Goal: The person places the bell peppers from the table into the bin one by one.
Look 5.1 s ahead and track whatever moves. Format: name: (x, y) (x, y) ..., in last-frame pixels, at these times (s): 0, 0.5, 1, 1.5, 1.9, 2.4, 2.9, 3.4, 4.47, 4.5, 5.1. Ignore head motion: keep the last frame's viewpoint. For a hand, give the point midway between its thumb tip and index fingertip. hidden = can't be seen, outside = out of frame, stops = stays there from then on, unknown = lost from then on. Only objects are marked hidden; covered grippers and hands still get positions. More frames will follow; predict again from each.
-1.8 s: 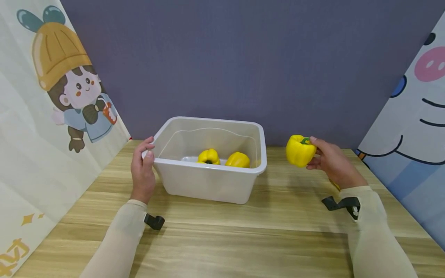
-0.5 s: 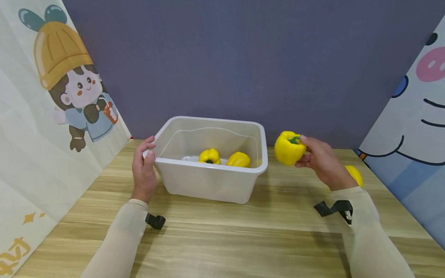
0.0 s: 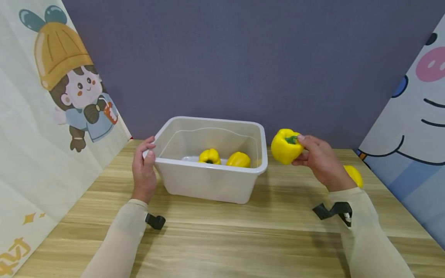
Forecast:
yellow bell pepper: (286, 147) (283, 147) (282, 147) (282, 146) (281, 142) (278, 136) (271, 131) (260, 129) (245, 123) (244, 123) (245, 117)
left hand: (152, 149) (152, 149) (152, 149) (152, 149) (151, 149) (152, 149) (151, 149) (152, 149) (156, 148) (156, 148) (169, 142)
right hand: (298, 140) (295, 141) (295, 140) (294, 140) (293, 135) (289, 127) (280, 122) (269, 119) (253, 113) (252, 113) (250, 107)

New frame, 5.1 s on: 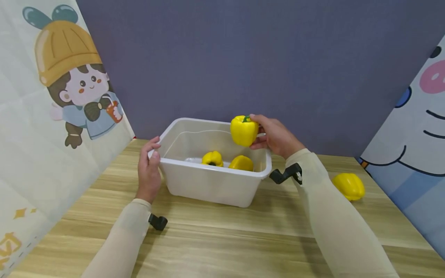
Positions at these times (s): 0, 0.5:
yellow bell pepper: (243, 130) (231, 137)
left hand: (158, 150) (149, 152)
right hand: (250, 120) (237, 125)

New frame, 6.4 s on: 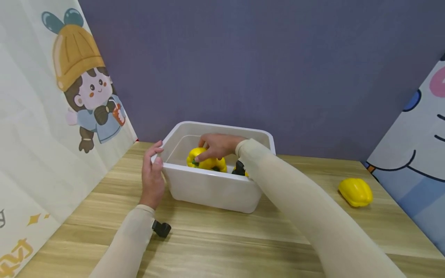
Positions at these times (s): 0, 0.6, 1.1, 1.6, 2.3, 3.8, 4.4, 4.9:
right hand: (198, 155) (202, 154) (202, 154) (208, 165) (208, 159) (215, 142) (221, 149) (230, 154)

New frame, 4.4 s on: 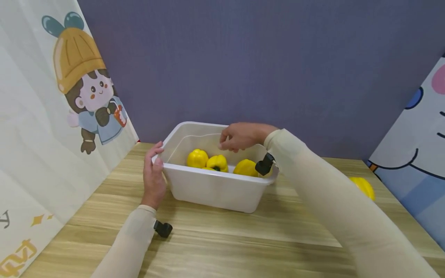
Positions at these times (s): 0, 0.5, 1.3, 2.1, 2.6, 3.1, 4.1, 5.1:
right hand: (221, 149) (230, 154) (233, 156) (246, 145) (254, 143) (264, 143) (284, 156) (304, 164)

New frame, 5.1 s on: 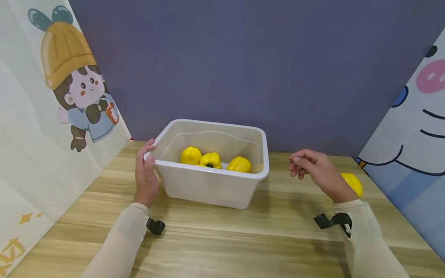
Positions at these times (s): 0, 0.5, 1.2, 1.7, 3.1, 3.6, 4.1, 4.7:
yellow bell pepper: (353, 185) (353, 185) (353, 185) (353, 185) (344, 187) (339, 185) (337, 185) (332, 185)
right hand: (295, 160) (304, 161) (324, 163) (341, 162) (348, 174) (344, 174) stops

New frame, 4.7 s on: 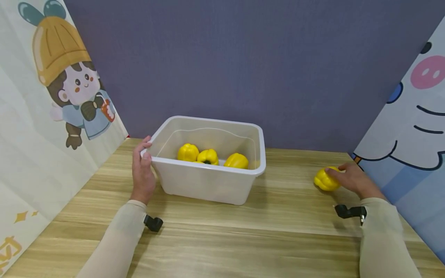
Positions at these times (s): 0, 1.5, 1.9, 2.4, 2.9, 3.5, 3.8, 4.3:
yellow bell pepper: (327, 179) (318, 178) (317, 177) (314, 178) (313, 176) (314, 173) stops
right hand: (340, 170) (328, 172) (325, 171) (323, 170) (321, 171) (323, 168) stops

